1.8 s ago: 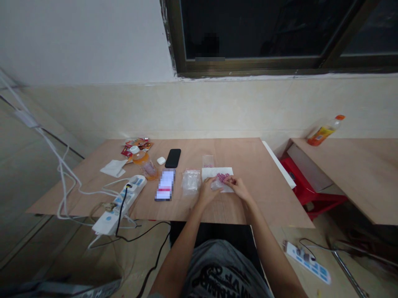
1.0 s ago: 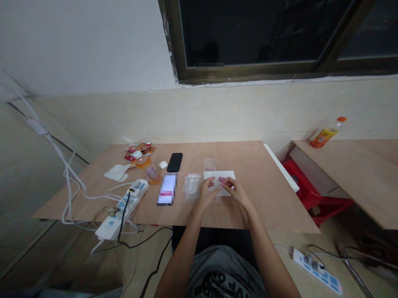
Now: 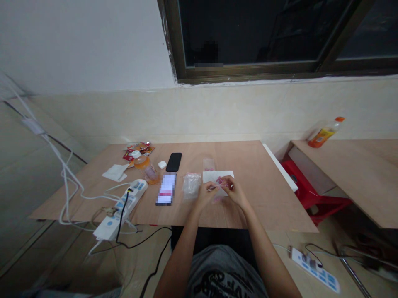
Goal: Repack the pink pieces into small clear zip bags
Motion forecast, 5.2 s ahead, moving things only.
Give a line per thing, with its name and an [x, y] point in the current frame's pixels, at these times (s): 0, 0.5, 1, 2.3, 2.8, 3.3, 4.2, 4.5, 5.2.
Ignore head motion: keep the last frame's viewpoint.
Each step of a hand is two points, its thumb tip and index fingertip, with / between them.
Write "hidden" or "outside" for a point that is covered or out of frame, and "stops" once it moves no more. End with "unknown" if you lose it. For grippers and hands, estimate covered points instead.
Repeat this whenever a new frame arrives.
small clear zip bag: [217, 193] [218, 191] [221, 189] [218, 165] stops
small clear zip bag: hidden hidden hidden hidden hidden [194, 181] [196, 179] [195, 180] [211, 186]
left hand: [220, 187]/[219, 189] [220, 186]/[220, 187] [217, 184]/[217, 186] [209, 188]/[210, 190] [211, 189]/[211, 191] [202, 184]/[196, 181] [200, 178]/[191, 173] [200, 179]/[191, 172] [217, 192]/[213, 179]
right hand: [221, 185]/[221, 181] [221, 185]/[221, 182] [227, 182]/[227, 178] [220, 164]/[222, 165] [225, 165]/[227, 162] [233, 176]/[233, 176] [233, 176]/[232, 177] [233, 176]/[232, 177] [229, 178]/[228, 178]

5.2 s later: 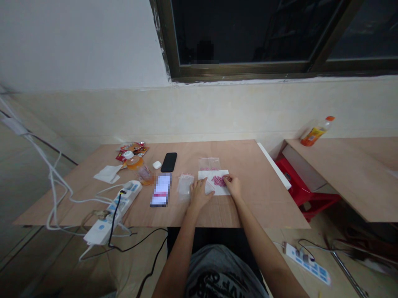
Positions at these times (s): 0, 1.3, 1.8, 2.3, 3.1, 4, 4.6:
small clear zip bag: [206, 186] [214, 187] stops
right hand: [224, 178]/[223, 178] [225, 176]/[225, 177] [219, 185]/[218, 188] [222, 183]/[221, 183] [226, 185]/[226, 184] [220, 184]/[220, 186] [222, 185]/[222, 186]

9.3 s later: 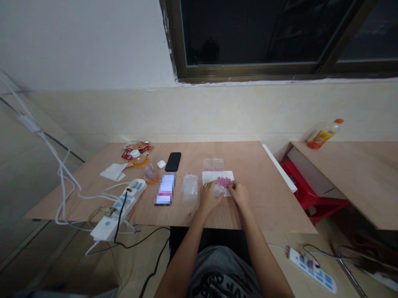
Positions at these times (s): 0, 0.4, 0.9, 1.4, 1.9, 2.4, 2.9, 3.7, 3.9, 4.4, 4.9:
right hand: [228, 185]/[229, 186] [228, 185]/[229, 186] [227, 187]/[229, 187] [226, 187]/[228, 188] [227, 185]/[227, 187] [220, 184]/[221, 187] [220, 185]/[221, 189] [227, 187]/[228, 187] [228, 186]/[229, 185] [226, 186]/[228, 186] [223, 183]/[222, 186]

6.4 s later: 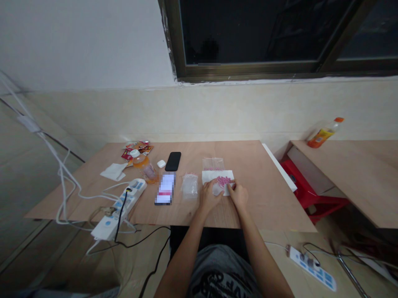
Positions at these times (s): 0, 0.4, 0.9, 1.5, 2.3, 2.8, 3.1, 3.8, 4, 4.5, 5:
right hand: [229, 185]/[230, 183] [230, 184]/[230, 182] [231, 184]/[231, 183] [230, 184]/[231, 182] [227, 183]/[228, 183] [223, 187]/[222, 188] [227, 185]/[226, 184] stops

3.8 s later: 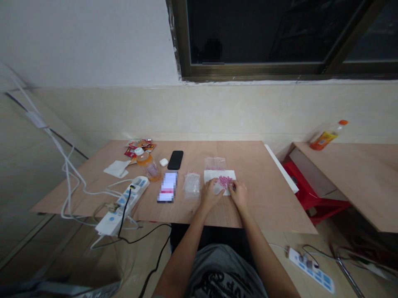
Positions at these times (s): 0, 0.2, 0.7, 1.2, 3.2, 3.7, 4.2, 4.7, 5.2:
right hand: [230, 185]/[229, 184] [229, 184]/[229, 183] [230, 184]/[229, 182] [230, 183]/[229, 183] [225, 187]/[225, 187] [225, 189]/[227, 191] [227, 187]/[227, 189] [229, 186]/[230, 185] [222, 191]/[222, 188]

